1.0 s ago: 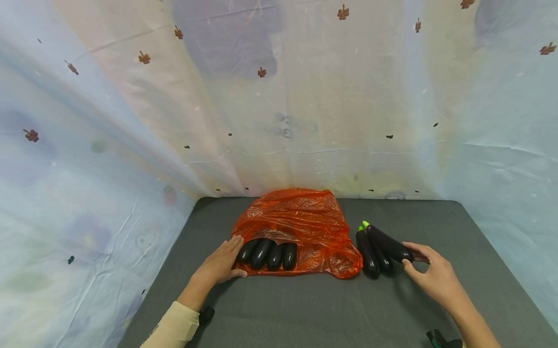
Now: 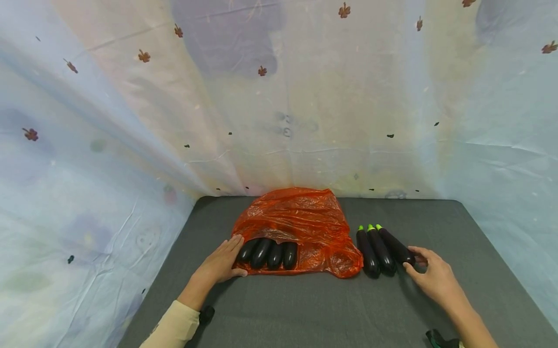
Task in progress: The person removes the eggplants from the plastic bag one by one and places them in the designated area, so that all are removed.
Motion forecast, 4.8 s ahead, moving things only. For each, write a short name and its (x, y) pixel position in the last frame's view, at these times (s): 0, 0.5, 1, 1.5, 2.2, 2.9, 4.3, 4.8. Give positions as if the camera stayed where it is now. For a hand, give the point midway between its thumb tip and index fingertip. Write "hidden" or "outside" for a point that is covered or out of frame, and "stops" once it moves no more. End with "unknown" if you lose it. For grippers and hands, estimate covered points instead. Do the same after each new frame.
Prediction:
right hand: (406, 259) (404, 262) (403, 262) (403, 259) (386, 252) (354, 254) (298, 259) (289, 257)

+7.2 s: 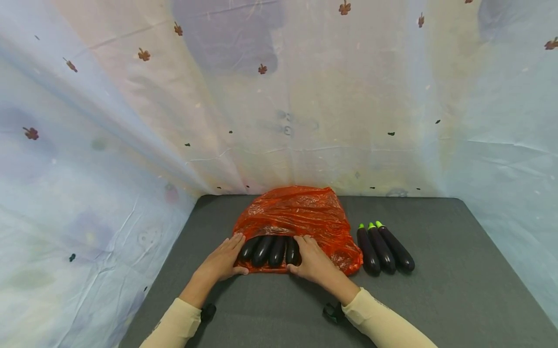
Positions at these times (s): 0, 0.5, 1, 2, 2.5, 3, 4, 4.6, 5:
dark eggplant with purple stem: (293, 249) (292, 249) (294, 249) (301, 250) (308, 249) (316, 247) (334, 249) (346, 247) (359, 241)
right hand: (287, 253) (285, 253) (290, 253) (302, 258) (312, 255) (322, 252) (347, 254) (364, 253) (377, 248)

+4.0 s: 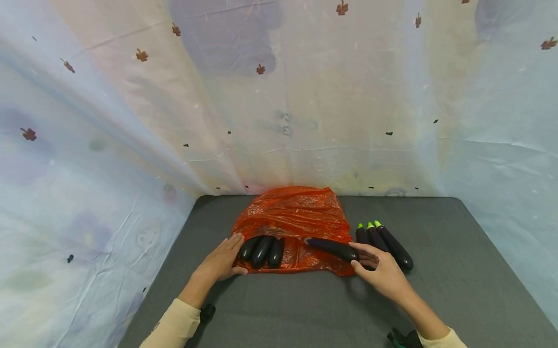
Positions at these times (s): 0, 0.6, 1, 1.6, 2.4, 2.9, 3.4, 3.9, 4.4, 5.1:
dark eggplant with purple stem: (333, 248) (346, 246) (358, 241) (375, 233) (398, 229) (405, 232) (406, 236) (406, 242) stops
right hand: (346, 254) (363, 252) (376, 247) (393, 242) (415, 239) (422, 243) (421, 247) (419, 255) (420, 261) (420, 256)

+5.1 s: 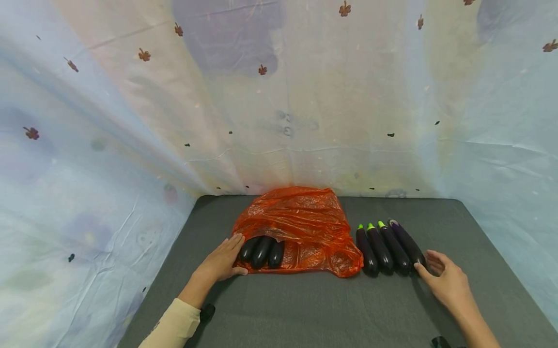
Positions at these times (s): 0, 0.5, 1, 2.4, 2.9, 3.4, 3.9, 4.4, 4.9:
right hand: (421, 258) (409, 250) (384, 247) (314, 251) (296, 254) (280, 255) (272, 253) stops

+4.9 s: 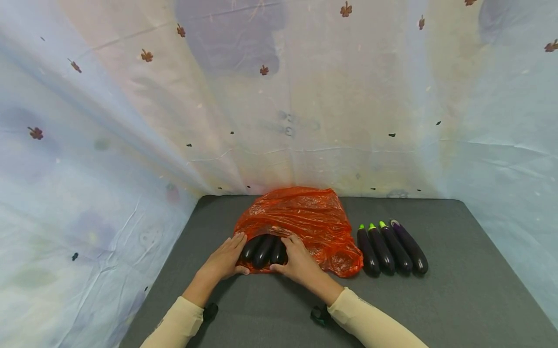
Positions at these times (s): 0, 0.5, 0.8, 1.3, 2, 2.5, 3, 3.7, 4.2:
dark eggplant with green stem: (279, 250) (279, 250) (280, 251) (285, 253) (296, 251) (303, 253) (313, 256) (330, 255) (346, 246)
right hand: (272, 254) (272, 253) (274, 254) (279, 255) (293, 256) (305, 261) (317, 265) (338, 266) (354, 257)

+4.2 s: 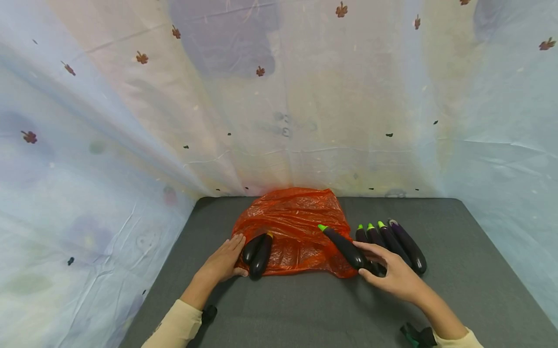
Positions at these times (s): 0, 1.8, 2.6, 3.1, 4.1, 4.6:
dark eggplant with green stem: (344, 246) (413, 233) (423, 241) (425, 246) stops
right hand: (352, 258) (418, 245) (429, 252) (432, 257) (432, 255) (423, 249)

